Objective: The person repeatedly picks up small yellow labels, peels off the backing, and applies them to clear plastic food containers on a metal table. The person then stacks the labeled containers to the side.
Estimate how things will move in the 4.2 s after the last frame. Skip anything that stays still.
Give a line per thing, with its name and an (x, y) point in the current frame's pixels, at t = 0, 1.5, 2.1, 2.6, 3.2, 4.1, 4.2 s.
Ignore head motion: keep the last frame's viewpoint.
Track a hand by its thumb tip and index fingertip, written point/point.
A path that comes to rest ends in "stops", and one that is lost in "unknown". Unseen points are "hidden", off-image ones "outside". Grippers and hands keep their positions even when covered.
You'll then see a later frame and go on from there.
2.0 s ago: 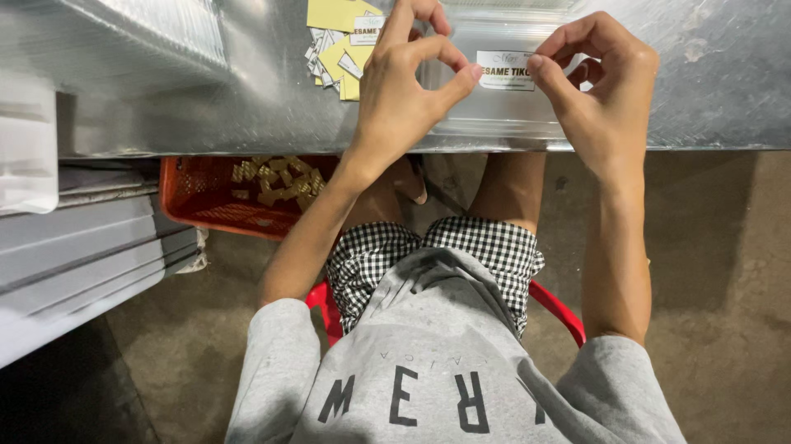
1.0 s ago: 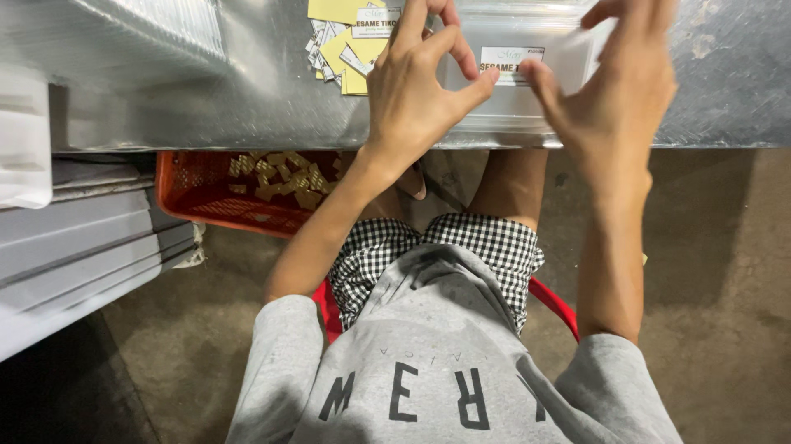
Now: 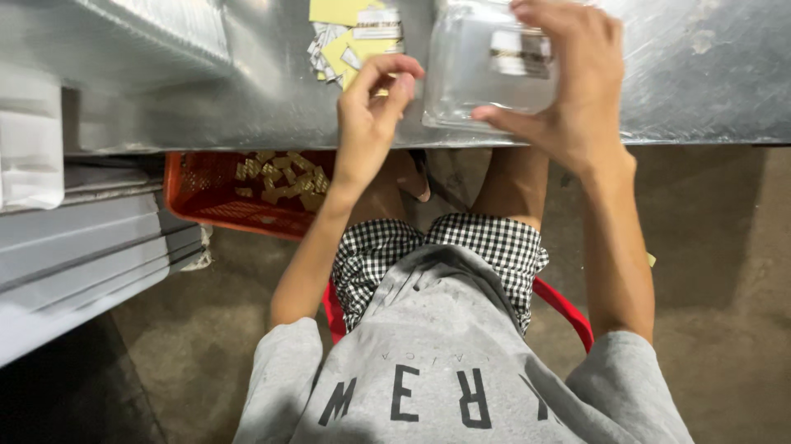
white Sesame Tikoy label: (377, 25) (377, 25) (377, 25) hidden hidden (461, 163) (461, 167)
left hand: (413, 78)/(416, 67) outside (362, 86)/(330, 31) (372, 65)/(372, 18) (371, 82)/(366, 82) (454, 147)/(461, 132) (451, 152)/(458, 137)
right hand: (474, 119)/(525, 16) (527, 116)/(571, 74) (493, 137)/(517, 126) (478, 168)/(496, 156) (457, 169)/(465, 126) (474, 140)/(476, 132) (475, 140)/(474, 130)

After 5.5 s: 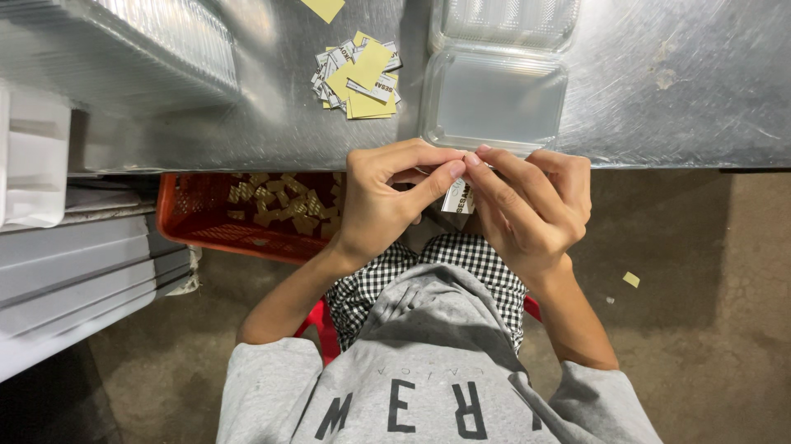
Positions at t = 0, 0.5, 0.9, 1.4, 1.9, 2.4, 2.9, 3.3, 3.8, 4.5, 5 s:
white Sesame Tikoy label: (459, 194) (447, 200) (393, 236) (397, 253) (514, 107) (515, 100) (507, 98) (506, 95) (503, 98) (506, 88) (516, 79)
left hand: (456, 169)/(463, 155) (439, 178)/(444, 167) (395, 217)/(398, 211) (389, 244)/(391, 239) (321, 194)/(318, 185) (501, 90)/(471, 95) (488, 96)/(467, 100) (485, 94)/(463, 101) (494, 81)/(459, 63) (418, 85)/(426, 75) (431, 130)/(430, 91)
right hand: (466, 171)/(472, 155) (461, 187)/(461, 174) (410, 240)/(403, 232) (410, 254)/(394, 243) (540, 107)/(560, 103) (532, 89)/(570, 81) (525, 88)/(565, 84) (517, 97)/(550, 74) (523, 75)/(571, 49) (461, 141)/(511, 51) (477, 130)/(525, 43)

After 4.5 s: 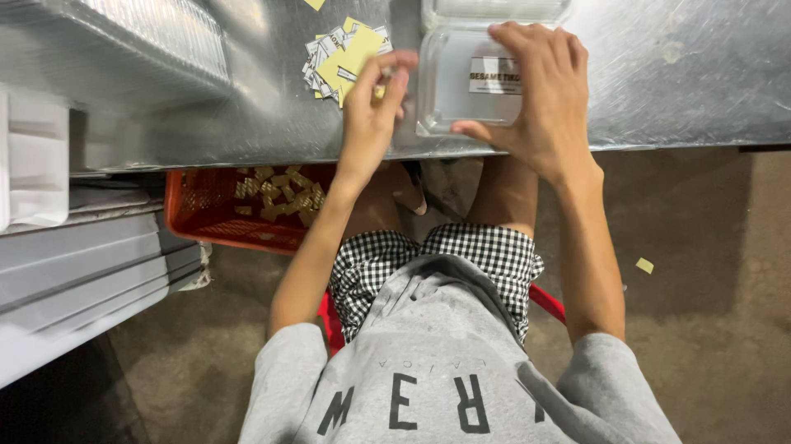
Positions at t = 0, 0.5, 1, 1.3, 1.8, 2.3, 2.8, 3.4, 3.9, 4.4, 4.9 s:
clear plastic clamshell container: (492, 35) (489, 37) (483, 36) (510, 20) (521, 17) (499, 59) (495, 58) (410, 63) outside outside outside
white Sesame Tikoy label: (496, 75) (506, 65) (500, 62) hidden hidden hidden hidden hidden outside outside outside
left hand: (405, 75)/(414, 64) (419, 122)/(418, 81) (421, 115)/(393, 76) (427, 117)/(412, 94) (410, 127)/(428, 79) (426, 88)/(421, 66) (423, 96)/(436, 66) (366, 116)/(369, 98) outside outside outside
right hand: (452, 132)/(498, 35) (467, 120)/(513, 26) (465, 114)/(508, 29) (479, 75)/outside (529, 42)/(554, 0) (453, 100)/(497, 21) (513, 61)/(535, 20) (424, 204)/(435, 119) (364, 174)/(365, 92) (367, 172)/(368, 92) (423, 205)/(432, 132)

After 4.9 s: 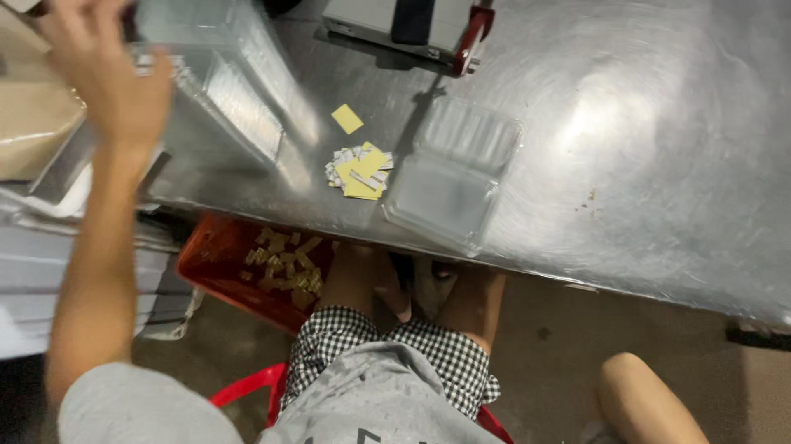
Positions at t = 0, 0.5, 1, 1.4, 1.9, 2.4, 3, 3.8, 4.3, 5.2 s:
clear plastic clamshell container: (192, 43) (209, 59) stops
white Sesame Tikoy label: (153, 62) (199, 55) stops
white Sesame Tikoy label: hidden hidden hidden hidden (374, 152) (410, 180) (410, 204) (422, 221) (420, 226) (422, 227)
left hand: (152, 53)/outside (410, 75)/(405, 44) (372, 183)/(360, 154) (394, 173)/(384, 157) (366, 150)/(364, 146) (395, 185)/(398, 176) (406, 199)/(406, 192) (416, 207)/(414, 201) (414, 212)/(413, 205) (416, 214)/(413, 209)
right hand: (418, 246)/(435, 198) (477, 268)/(502, 230) (436, 215)/(455, 178) (453, 239)/(468, 195) (433, 214)/(440, 192) (419, 173)/(428, 159) (420, 200)/(418, 183) (426, 211)/(431, 197) (424, 214)/(429, 202) (423, 220)/(426, 202)

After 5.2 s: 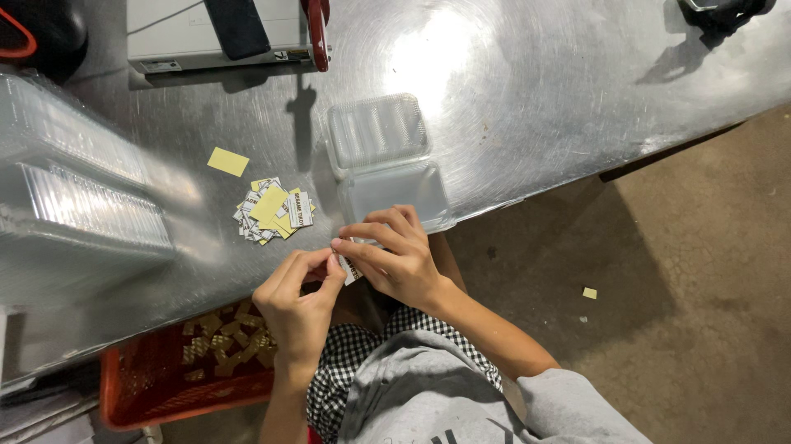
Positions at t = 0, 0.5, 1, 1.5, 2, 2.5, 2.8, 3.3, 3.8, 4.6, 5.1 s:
clear plastic clamshell container: (387, 168) (387, 168) (387, 168) (387, 168) (387, 168) (387, 168) (387, 168) (387, 152) (389, 147) (380, 141) (288, 139)
white Sesame Tikoy label: (349, 266) (350, 267) (349, 268) (350, 289) (356, 301) (396, 184) (396, 189) (397, 187) (402, 182) (399, 162) (283, 151)
left hand: (334, 257)/(329, 254) (335, 256)/(331, 252) (335, 259)/(330, 254) (336, 273)/(332, 268) (264, 300)/(263, 300) (350, 234)/(339, 238) (386, 191)/(365, 199) (379, 198)/(359, 166) (388, 181)/(372, 161) (349, 218)/(357, 198) (237, 219)/(232, 206)
right hand: (345, 256)/(336, 242) (348, 254)/(340, 243) (344, 255)/(334, 243) (351, 277)/(348, 265) (376, 291)/(374, 288) (403, 177)/(423, 149) (403, 180)/(421, 152) (400, 184)/(424, 142) (409, 171)/(425, 134) (373, 203)/(387, 144) (349, 274)/(348, 218)

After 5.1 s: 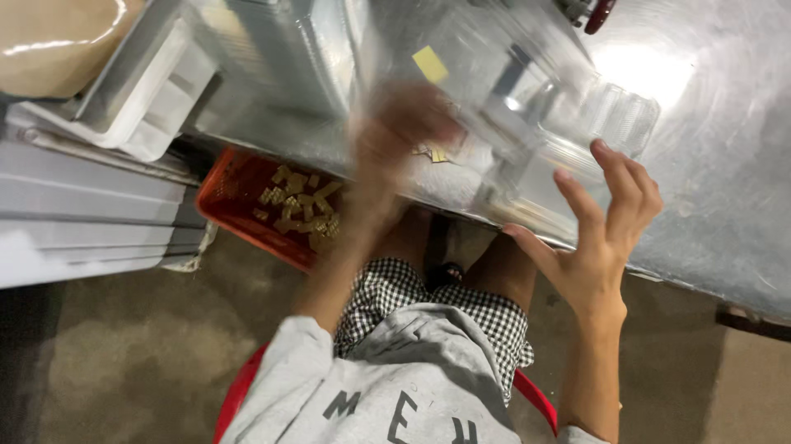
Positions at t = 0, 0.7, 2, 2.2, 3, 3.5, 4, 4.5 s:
clear plastic clamshell container: (525, 74) outside stops
white Sesame Tikoy label: (519, 81) outside outside outside outside outside outside hidden
white Sesame Tikoy label: hidden hidden (546, 192) (584, 229) (574, 229) stops
left hand: (447, 114)/(448, 100) outside (515, 197)/(512, 195) (568, 233)/(573, 220) (569, 220)/(573, 211) stops
right hand: (505, 226)/(561, 178) (533, 221)/(543, 201) (555, 221)/(598, 199) (588, 227)/(625, 209) (583, 218)/(602, 207) stops

